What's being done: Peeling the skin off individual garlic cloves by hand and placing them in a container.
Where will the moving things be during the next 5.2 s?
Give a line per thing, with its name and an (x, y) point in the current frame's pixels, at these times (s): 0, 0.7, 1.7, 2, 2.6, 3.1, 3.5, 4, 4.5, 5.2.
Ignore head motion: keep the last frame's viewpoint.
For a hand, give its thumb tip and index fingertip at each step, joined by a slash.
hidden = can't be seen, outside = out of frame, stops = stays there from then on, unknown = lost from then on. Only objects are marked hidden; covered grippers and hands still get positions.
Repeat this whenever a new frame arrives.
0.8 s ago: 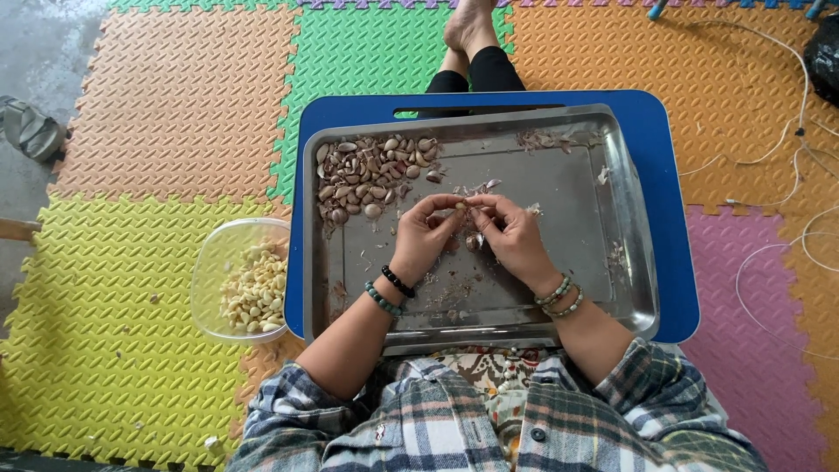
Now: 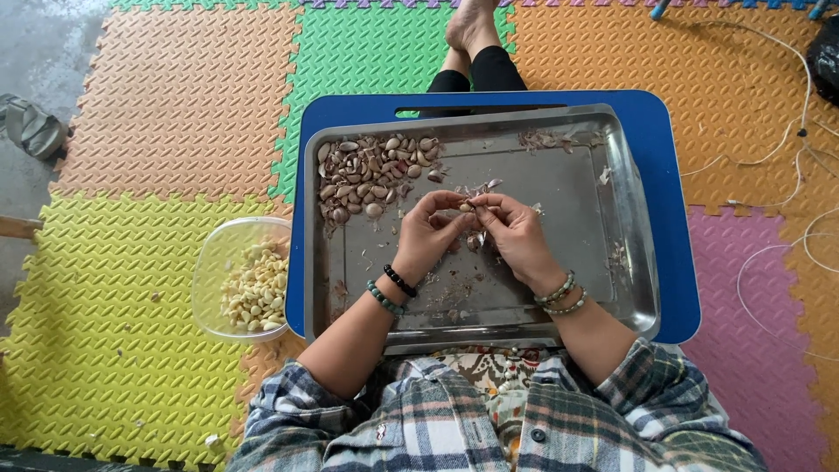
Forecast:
left hand: (471, 215)/(461, 200) (454, 202)/(454, 191) (465, 212)/(463, 203) (459, 205)/(460, 197) (464, 210)/(462, 200) (449, 200)/(451, 193) (454, 203)/(456, 192) (462, 210)/(462, 196) stops

